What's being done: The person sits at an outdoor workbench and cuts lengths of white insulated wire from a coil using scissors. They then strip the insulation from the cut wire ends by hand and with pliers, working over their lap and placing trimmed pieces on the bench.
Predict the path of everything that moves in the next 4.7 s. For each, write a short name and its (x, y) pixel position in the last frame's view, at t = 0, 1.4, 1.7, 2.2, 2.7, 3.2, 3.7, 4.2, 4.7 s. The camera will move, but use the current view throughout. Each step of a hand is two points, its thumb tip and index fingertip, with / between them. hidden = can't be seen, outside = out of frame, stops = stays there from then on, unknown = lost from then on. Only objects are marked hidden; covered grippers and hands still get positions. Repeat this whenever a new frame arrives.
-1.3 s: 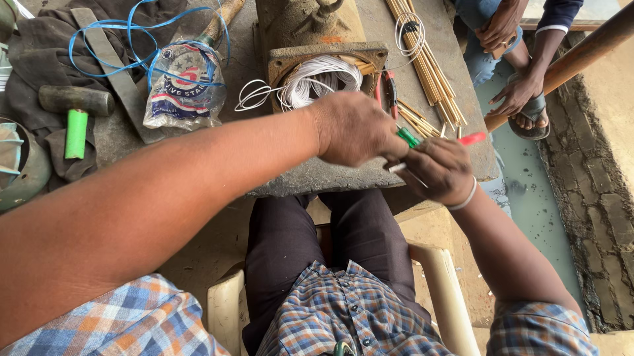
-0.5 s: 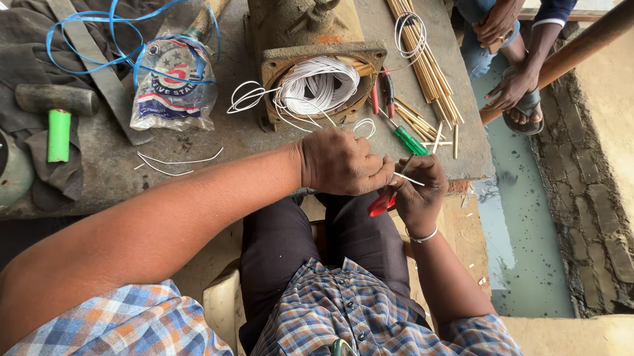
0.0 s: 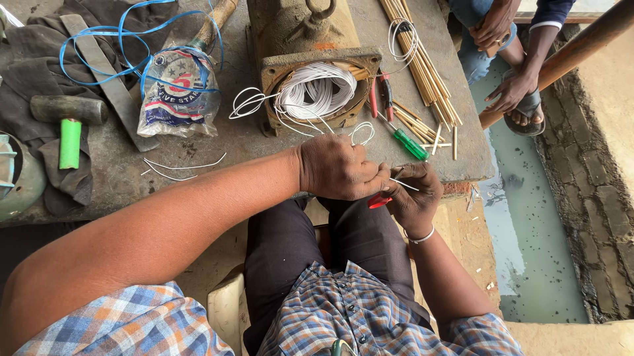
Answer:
red-handled scissors: (385, 196) (397, 200) (394, 201) (477, 194) (384, 229) (382, 237) (453, 227) (398, 199) (457, 231)
white insulated wire: (395, 181) (416, 164) (417, 165) (397, 150) (398, 184) (393, 187) (411, 185) (417, 159) (412, 110)
left hand: (382, 190)/(382, 167) (388, 165)/(405, 153) (397, 164)/(395, 155) (371, 154)/(390, 144) (370, 188)/(388, 174) (362, 194)/(379, 180) (374, 180)/(396, 176) (385, 158)/(410, 151) (403, 106)/(415, 100)
right hand: (383, 184)/(401, 174) (427, 185)/(417, 155) (421, 180)/(418, 159) (534, 155)/(519, 144) (395, 190)/(396, 169) (395, 186)/(389, 184) (480, 193)/(482, 184) (425, 178)/(419, 154) (486, 197)/(469, 185)

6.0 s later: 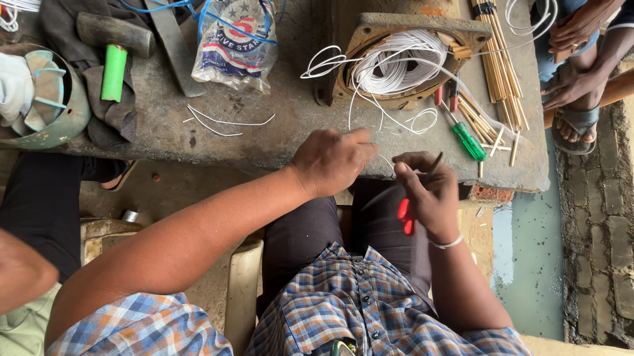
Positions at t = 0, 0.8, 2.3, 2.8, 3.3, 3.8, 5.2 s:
red-handled scissors: (412, 203) (412, 192) (439, 156) (469, 210) (386, 197) (382, 197) (418, 213)
white insulated wire: (381, 157) (379, 166) (401, 191) (396, 180) (399, 168) (400, 170) (410, 156)
left hand: (368, 157)/(376, 154) (357, 159)/(367, 158) (372, 181)/(381, 177) (361, 166)/(379, 161) (371, 165)/(390, 154) (371, 163)/(390, 154) (378, 163)/(397, 153)
right hand: (396, 165)/(395, 162) (407, 166)/(400, 161) (388, 197)/(400, 181) (449, 209)/(457, 206) (386, 173)/(405, 173) (393, 171)/(402, 171) (435, 190)/(428, 185)

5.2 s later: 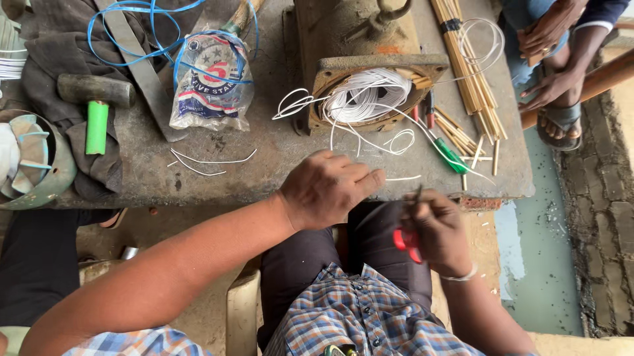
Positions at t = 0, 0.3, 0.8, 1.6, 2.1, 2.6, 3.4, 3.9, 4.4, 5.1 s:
red-handled scissors: (409, 229) (380, 220) (378, 219) (406, 188) (453, 144) (457, 133) (506, 147) (401, 222) (368, 214) (433, 231)
white insulated wire: (391, 179) (391, 176) (393, 179) (373, 195) (382, 184) (382, 180) (377, 188) (389, 173) (392, 172) (377, 166)
left hand: (360, 189)/(379, 176) (363, 188)/(387, 169) (367, 187)/(378, 170) (347, 179)/(365, 181) (365, 173)/(369, 177) (363, 169)/(371, 175) (361, 170)/(373, 174) (360, 165)/(379, 163) (360, 172)/(376, 162) (346, 167)/(371, 159)
right hand: (423, 206)/(416, 201) (401, 198)/(385, 171) (399, 191)/(392, 179) (402, 190)/(400, 174) (384, 178)/(388, 166) (391, 174)/(385, 171) (433, 195)/(421, 199) (390, 192)/(395, 176) (388, 170)/(389, 168) (424, 202)/(433, 190)

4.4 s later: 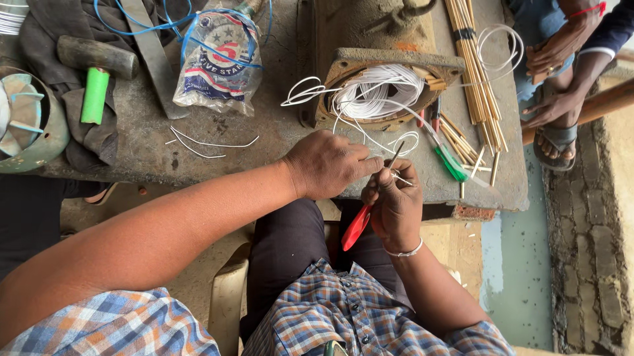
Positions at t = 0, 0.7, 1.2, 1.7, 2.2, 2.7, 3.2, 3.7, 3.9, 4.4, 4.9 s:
red-handled scissors: (365, 213) (425, 236) (423, 232) (426, 253) (388, 227) (405, 226) (416, 218) (420, 178) (421, 179) (451, 213) (370, 235)
white insulated wire: (392, 173) (378, 165) (349, 173) (368, 136) (387, 191) (395, 183) (392, 198) (397, 208) (396, 211) (395, 230) (392, 208)
left hand: (361, 170)/(377, 161) (347, 163)/(373, 158) (339, 167)/(344, 153) (349, 149)/(362, 125) (376, 182)/(367, 181) (380, 180)/(380, 179) (373, 187)/(384, 189) (384, 201)/(384, 197) (376, 199)/(380, 200) (365, 208)/(376, 213) (369, 215)/(374, 203)
right hand: (388, 170)/(390, 169) (420, 206)/(429, 196) (417, 194)/(411, 184) (421, 217)/(413, 208) (377, 191)/(387, 176) (410, 185)/(402, 186) (408, 196)/(402, 187) (380, 210)/(391, 192) (378, 213)/(388, 195) (413, 251)/(425, 238) (372, 215)/(383, 211)

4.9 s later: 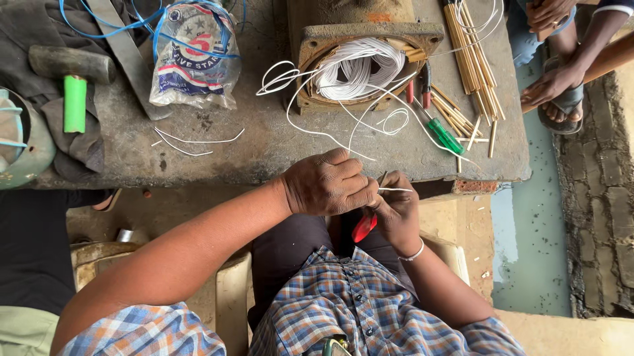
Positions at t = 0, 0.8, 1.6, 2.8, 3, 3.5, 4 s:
red-handled scissors: (369, 218) (372, 225) (376, 224) (382, 246) (372, 235) (425, 218) (371, 209)
white insulated wire: (386, 189) (394, 190) (387, 180) (373, 181) (374, 182) (353, 166) (375, 174)
left hand: (364, 199)/(368, 185) (364, 199)/(369, 190) (362, 189)/(370, 176) (346, 191)/(355, 178) (347, 193)/(356, 179) (331, 184)/(343, 176) (348, 184)/(361, 171)
right hand: (369, 197)/(380, 193) (392, 196)/(391, 201) (400, 202)/(382, 174) (379, 204)/(373, 190) (373, 196)/(368, 180) (454, 155)/(449, 161) (386, 193)/(376, 163)

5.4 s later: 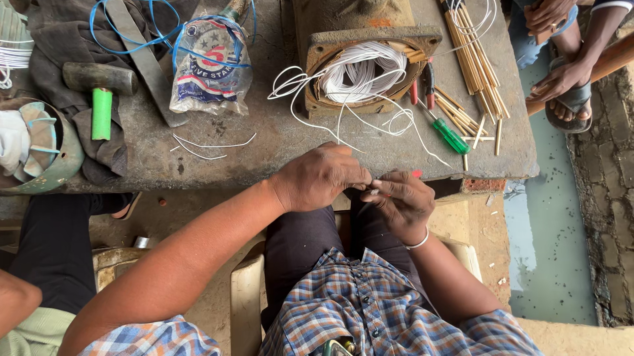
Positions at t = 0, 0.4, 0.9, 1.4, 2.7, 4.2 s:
red-handled scissors: (408, 178) (438, 165) (393, 237) (370, 229) (385, 211) (374, 161)
white insulated wire: (371, 188) (362, 179) (381, 181) (368, 178) (386, 169) (358, 110)
left hand: (352, 185)/(366, 182) (349, 177)/(353, 178) (354, 186)/(367, 174) (352, 184)/(363, 170) (359, 173)/(373, 161) (324, 229)/(336, 215)
right hand: (364, 197)/(377, 181) (365, 195)/(366, 187) (381, 195)/(386, 189) (378, 178)/(376, 180) (405, 174)/(399, 163) (408, 172)/(428, 139)

